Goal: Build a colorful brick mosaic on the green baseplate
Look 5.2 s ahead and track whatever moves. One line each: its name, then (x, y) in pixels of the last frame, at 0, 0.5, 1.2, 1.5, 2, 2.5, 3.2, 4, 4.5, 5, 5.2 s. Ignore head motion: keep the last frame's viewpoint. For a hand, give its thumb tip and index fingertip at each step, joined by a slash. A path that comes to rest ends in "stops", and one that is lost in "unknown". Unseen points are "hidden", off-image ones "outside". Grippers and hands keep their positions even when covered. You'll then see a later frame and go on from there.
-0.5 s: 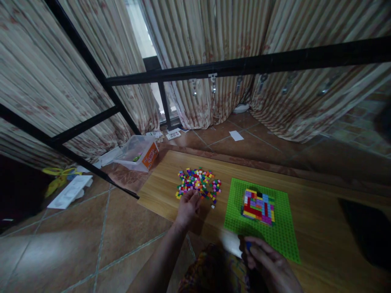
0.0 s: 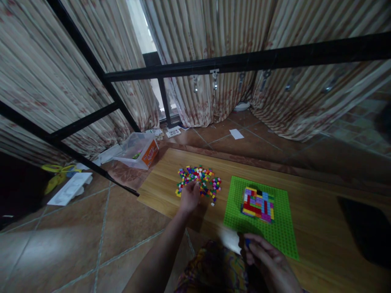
left hand: (201, 183)/(200, 188) (200, 183)/(201, 182) (201, 180)/(202, 184) (197, 179)/(199, 179) (178, 198)/(178, 190) (184, 197)/(181, 193) (185, 191)/(183, 191) (189, 183)/(189, 187) (198, 184)/(197, 187) (201, 187)/(201, 186) (202, 189)/(200, 189)

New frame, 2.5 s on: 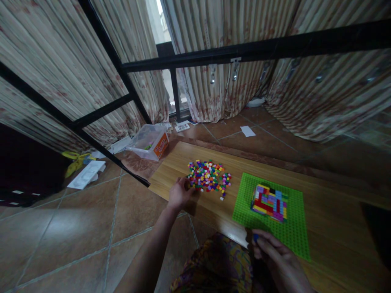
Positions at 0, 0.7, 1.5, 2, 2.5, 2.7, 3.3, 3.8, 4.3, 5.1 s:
left hand: (193, 189)/(190, 185) (195, 183)/(192, 183) (200, 175)/(199, 180) (209, 177)/(207, 180) (212, 180)/(211, 179) (212, 182)/(210, 182) (210, 180)/(210, 176) (204, 179)/(207, 173) (193, 191)/(194, 186) (197, 172)/(197, 172)

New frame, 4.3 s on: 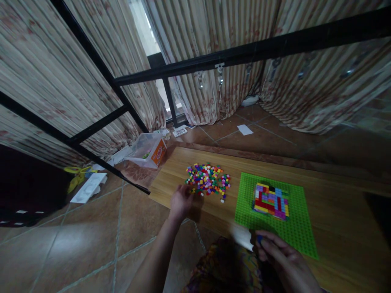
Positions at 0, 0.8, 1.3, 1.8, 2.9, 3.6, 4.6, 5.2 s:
small blue brick: (259, 238) (258, 237) (258, 237) (259, 237) (259, 237) (258, 237) (289, 201) (287, 200)
left hand: (193, 195)/(193, 190) (195, 176)/(196, 177) (204, 174)/(201, 178) (203, 179)/(204, 176) (207, 180)/(203, 180) (201, 179)/(199, 178) (204, 175)/(201, 182) (202, 173)/(201, 178)
right hand: (262, 240)/(254, 235) (261, 239)/(253, 234) (261, 238)/(254, 234) (262, 238)/(253, 234) (261, 238)/(253, 233) (261, 239)/(253, 233) (290, 203)/(285, 198) (291, 203)/(284, 201)

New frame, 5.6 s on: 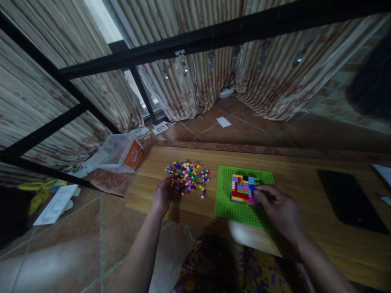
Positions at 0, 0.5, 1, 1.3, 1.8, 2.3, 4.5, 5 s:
small blue brick: (255, 192) (251, 189) (262, 188) (253, 183) (239, 183) (238, 185) (240, 185) hidden
right hand: (257, 192)/(255, 190) (252, 192)/(254, 189) (263, 190)/(262, 187) (254, 186)/(249, 183) (244, 181)/(240, 185) (238, 188)/(236, 186) (244, 181)/(244, 182) (202, 178)/(199, 176)

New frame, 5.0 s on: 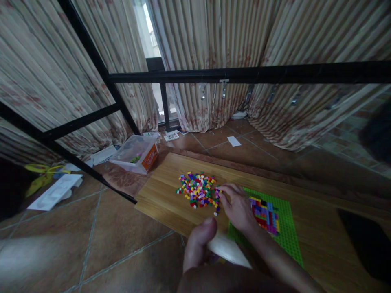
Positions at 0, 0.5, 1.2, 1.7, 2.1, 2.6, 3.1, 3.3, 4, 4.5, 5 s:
small light purple brick: hidden hidden hidden hidden hidden hidden (238, 209) (248, 219) (253, 216) (252, 201) (252, 200)
right hand: (221, 193)/(216, 190) (193, 183)/(192, 183) (196, 187)/(195, 187) (196, 187)/(194, 188) (194, 188)/(193, 189) (194, 185)/(192, 187) (242, 211)/(235, 211) (251, 220)/(245, 220) (274, 228)/(265, 226) (295, 242)/(284, 240) (291, 242)/(281, 241)

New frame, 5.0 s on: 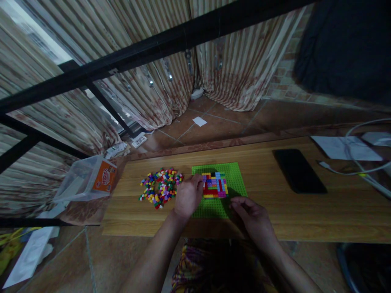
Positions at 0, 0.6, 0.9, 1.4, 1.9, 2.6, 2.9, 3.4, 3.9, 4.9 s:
small white brick: (179, 203) (179, 203) (179, 203) (179, 203) (179, 203) (179, 203) (179, 203) (179, 204) (179, 204) (220, 179)
left hand: (201, 183)/(204, 182) (201, 184)/(203, 184) (216, 182)/(217, 183) (217, 181)/(217, 181) (218, 182)/(219, 184) (218, 191)/(223, 180) (219, 191)/(224, 181) (181, 215)/(185, 209) (165, 219)/(167, 215) (167, 216)/(170, 211)
right hand: (232, 202)/(231, 203) (231, 202)/(230, 203) (232, 202)/(230, 204) (226, 179)/(225, 178) (223, 182)/(219, 180) (223, 180)/(226, 178) (223, 181)/(226, 179) (213, 197)/(213, 196) (180, 206)/(177, 206) (221, 180)/(221, 179)

